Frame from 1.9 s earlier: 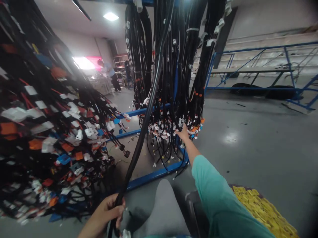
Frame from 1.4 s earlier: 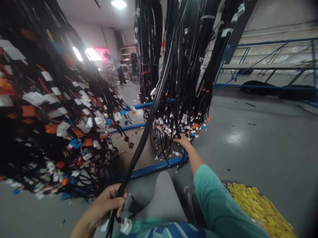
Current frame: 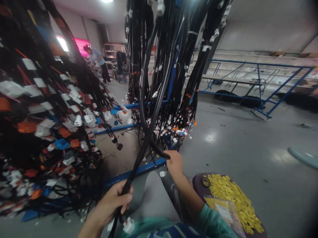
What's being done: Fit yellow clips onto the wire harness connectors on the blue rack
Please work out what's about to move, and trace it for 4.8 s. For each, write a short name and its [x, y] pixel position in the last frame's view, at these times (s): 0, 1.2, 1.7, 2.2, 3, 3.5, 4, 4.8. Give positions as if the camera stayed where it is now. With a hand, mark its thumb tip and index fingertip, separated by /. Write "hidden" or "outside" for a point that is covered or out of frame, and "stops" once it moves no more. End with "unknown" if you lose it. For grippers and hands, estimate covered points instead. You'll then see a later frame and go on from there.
black wire harness bundle: [148, 140] [165, 144] [167, 141] [169, 143] [176, 125] [177, 120] [174, 122] [161, 131]
left hand: [133, 197]/[132, 194] [155, 181]/[148, 176] [162, 176]/[155, 175] [164, 178]/[157, 176] [176, 143]/[170, 146] [178, 135]/[177, 137] [178, 132]/[176, 135] [161, 145]/[157, 153]
right hand: [168, 159]/[162, 154] [171, 132]/[171, 133] [174, 136]/[175, 136] [178, 135]/[178, 138] [177, 139]/[178, 137] [177, 136]/[176, 137] [182, 134]/[182, 135] [164, 168]/[161, 159]

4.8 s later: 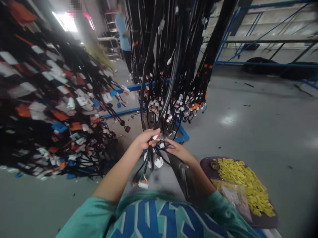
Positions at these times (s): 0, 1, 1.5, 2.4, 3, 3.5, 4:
black wire harness bundle: [164, 112] [141, 138] [148, 134] [160, 134] [153, 138] stops
left hand: [162, 128]/[159, 136] [138, 174]/[138, 165] [142, 177]/[143, 164] [159, 182]/[154, 172] [154, 173]/[149, 169] [158, 172]/[151, 166] [160, 171]/[153, 164]
right hand: [166, 151]/[164, 142] [140, 174]/[139, 164] [139, 170]/[140, 161] [151, 173]/[155, 168] [184, 192]/[183, 193] [229, 211]/[231, 217] [232, 200]/[228, 203]

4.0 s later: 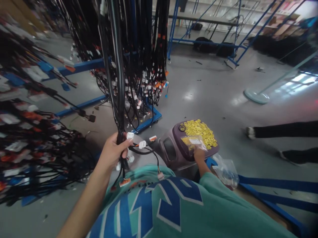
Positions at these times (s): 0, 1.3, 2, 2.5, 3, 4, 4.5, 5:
black wire harness bundle: [121, 109] [117, 109] [115, 115] [113, 117] [115, 115] stops
small yellow clip: hidden [209, 151] [127, 143] [126, 146] [126, 147] [128, 148] hidden hidden
left hand: [134, 139]/[127, 137] [131, 144]/[128, 138] [129, 150]/[125, 144] [129, 151]/[125, 145] [128, 151]/[127, 146] [129, 153]/[127, 152] stops
right hand: [195, 147]/[193, 151] [209, 152]/[210, 148] [128, 144]/[129, 144] [125, 148]/[130, 147] [125, 148]/[130, 146] [126, 150]/[131, 147] [132, 146]/[133, 149] [130, 149]/[132, 151]

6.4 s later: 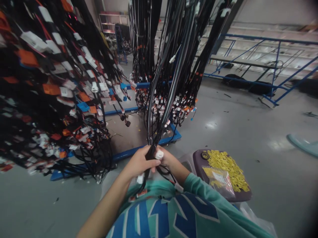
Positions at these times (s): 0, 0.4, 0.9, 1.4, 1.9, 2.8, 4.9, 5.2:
black wire harness bundle: [165, 119] [154, 123] [142, 122] [155, 124] [162, 131] [162, 131] hidden [173, 132]
black wire harness with white connectors: hidden hidden [170, 118] [155, 123] [126, 131] [125, 127] [175, 114] [178, 115]
left hand: [161, 162]/[160, 152] [155, 151]/[152, 147] [134, 164]/[140, 161] [166, 173]/[162, 162] [138, 162]/[137, 154] [121, 139]/[119, 124] [176, 120]/[177, 112] [178, 121]/[181, 116]
right hand: [147, 144]/[148, 149] [147, 164]/[145, 170] [167, 118]/[169, 117] unknown

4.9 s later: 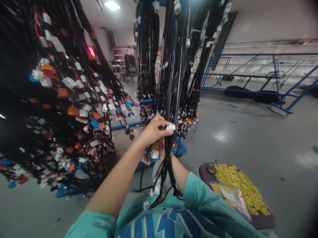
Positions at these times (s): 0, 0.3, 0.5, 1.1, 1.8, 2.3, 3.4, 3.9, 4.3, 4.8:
black wire harness bundle: hidden [169, 144] [169, 141] [166, 134] [192, 139] [186, 139] [168, 138] [166, 139] [164, 139] [159, 140]
black wire harness with white connectors: [170, 128] [171, 128] [171, 123] [170, 122] [176, 123] [176, 124] [172, 124] [172, 125] stops
left hand: [172, 132]/[172, 126] [171, 134]/[174, 129] [172, 129]/[175, 126] [173, 129]/[169, 123] [183, 131]/[172, 122] [182, 131]/[173, 123] [177, 132]/[169, 124] [176, 132]/[169, 124] stops

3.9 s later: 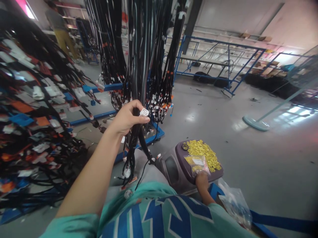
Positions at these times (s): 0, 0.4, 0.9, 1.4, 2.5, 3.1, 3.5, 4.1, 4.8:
black wire harness bundle: [136, 131] [136, 131] [134, 133] [140, 135] [143, 133] [143, 135] [142, 135] stops
black wire harness with white connectors: [145, 113] [144, 113] [143, 114] [147, 118] [147, 118] [147, 119] [148, 119] stops
small yellow clip: hidden hidden hidden [174, 133] [151, 117] [151, 116] [152, 117] hidden hidden
left hand: [151, 121]/[141, 112] [150, 121]/[141, 113] [149, 121]/[140, 115] [156, 122]/[145, 116] [155, 121]/[146, 117] [155, 121]/[146, 118] [155, 121]/[147, 118] stops

